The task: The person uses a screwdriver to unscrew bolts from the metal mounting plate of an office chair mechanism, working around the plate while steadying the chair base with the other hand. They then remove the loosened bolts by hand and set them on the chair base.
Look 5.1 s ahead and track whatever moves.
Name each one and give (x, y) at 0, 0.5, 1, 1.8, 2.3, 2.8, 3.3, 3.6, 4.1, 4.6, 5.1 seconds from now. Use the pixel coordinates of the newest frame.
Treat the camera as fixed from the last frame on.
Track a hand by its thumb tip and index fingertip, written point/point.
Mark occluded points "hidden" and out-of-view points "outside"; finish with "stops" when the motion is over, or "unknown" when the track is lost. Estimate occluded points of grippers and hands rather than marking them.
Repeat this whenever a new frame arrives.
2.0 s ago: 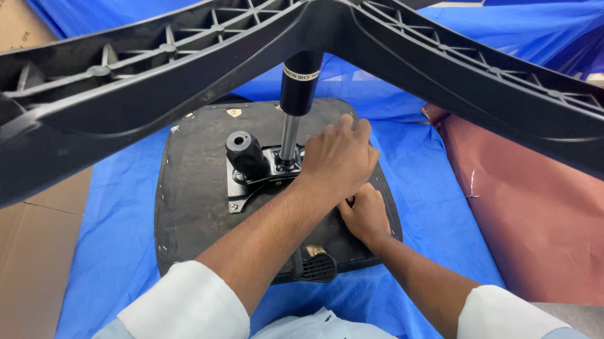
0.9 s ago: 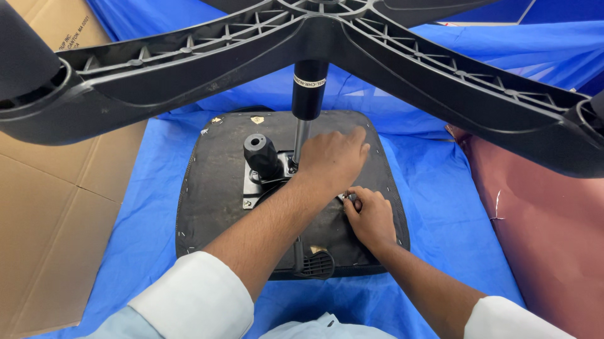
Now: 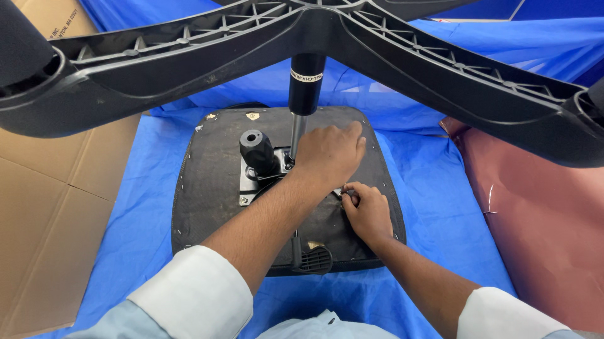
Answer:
left hand: (362, 141)/(348, 144) (365, 141)/(349, 143) (373, 146)/(361, 141) (362, 141)/(350, 139) (364, 139)/(351, 142) (365, 143)/(351, 142) (367, 144)/(350, 143) (363, 144)/(348, 144) (365, 138)/(351, 139) (360, 139)/(348, 142) (377, 149)/(358, 147)
right hand: (343, 197)/(345, 192) (343, 197)/(346, 192) (344, 196)/(354, 201) (344, 197)/(345, 193) (344, 197)/(345, 192) (344, 197)/(346, 191) (343, 196)/(345, 190) (343, 197)/(345, 191) (340, 203)/(347, 190) (340, 201)/(347, 191) (339, 201)/(351, 200)

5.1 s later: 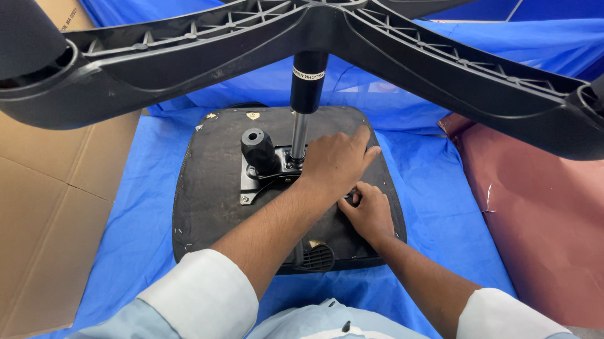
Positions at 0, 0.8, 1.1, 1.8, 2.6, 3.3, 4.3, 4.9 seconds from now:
left hand: (378, 148)/(359, 146) (365, 149)/(356, 149) (361, 142)/(349, 138) (359, 138)/(345, 144) (370, 139)/(350, 145) (363, 138)/(349, 137) (357, 145)/(348, 139) (337, 143)/(327, 146)
right hand: (339, 200)/(351, 199) (341, 198)/(354, 199) (342, 199)/(350, 191) stops

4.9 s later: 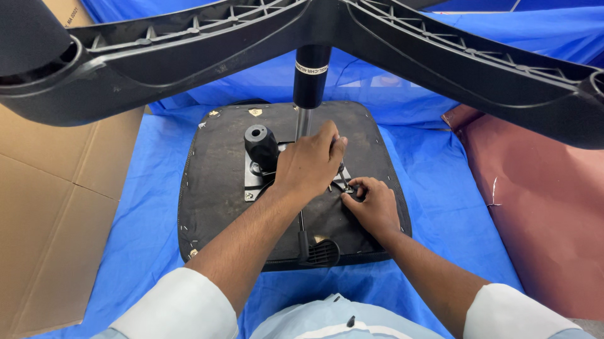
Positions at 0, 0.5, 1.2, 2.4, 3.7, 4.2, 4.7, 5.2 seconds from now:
screwdriver: (341, 169) (341, 171) (342, 170) (346, 172) (346, 174) (349, 180) stops
left hand: (340, 140)/(329, 143) (338, 142)/(331, 150) (345, 136)/(333, 141) (351, 132)/(341, 136) (353, 128)/(346, 130) (355, 134)/(347, 134) stops

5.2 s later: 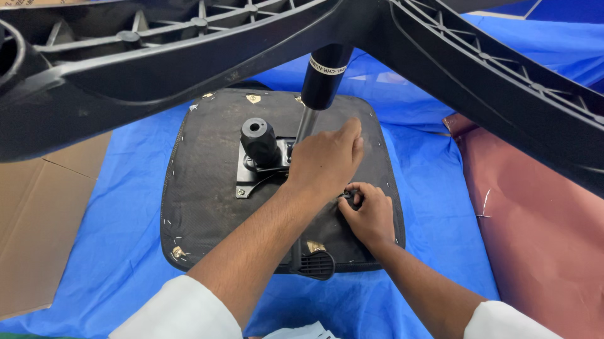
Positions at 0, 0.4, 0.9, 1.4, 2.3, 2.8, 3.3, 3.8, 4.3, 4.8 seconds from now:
left hand: (358, 141)/(349, 142) (357, 146)/(345, 146) (354, 137)/(341, 139) (357, 139)/(346, 140) (356, 143)/(341, 148) (355, 139)/(344, 139) (355, 136)/(342, 138) (347, 141)/(334, 145) stops

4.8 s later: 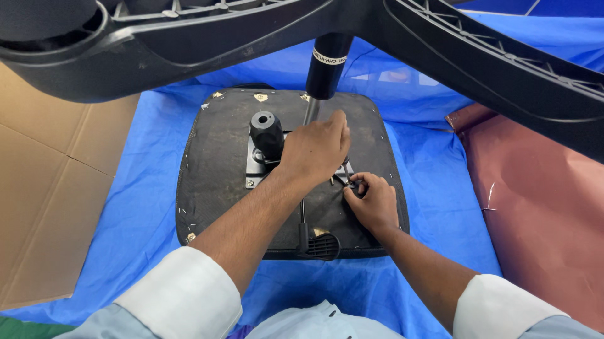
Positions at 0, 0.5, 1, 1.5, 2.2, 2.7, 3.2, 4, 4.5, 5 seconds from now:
left hand: (347, 130)/(337, 133) (360, 129)/(347, 136) (366, 131)/(351, 133) (372, 130)/(358, 132) (368, 121)/(353, 124) (370, 125)/(355, 127) (366, 124)/(353, 129) (363, 121)/(349, 130) (364, 128)/(345, 135) (356, 124)/(342, 129)

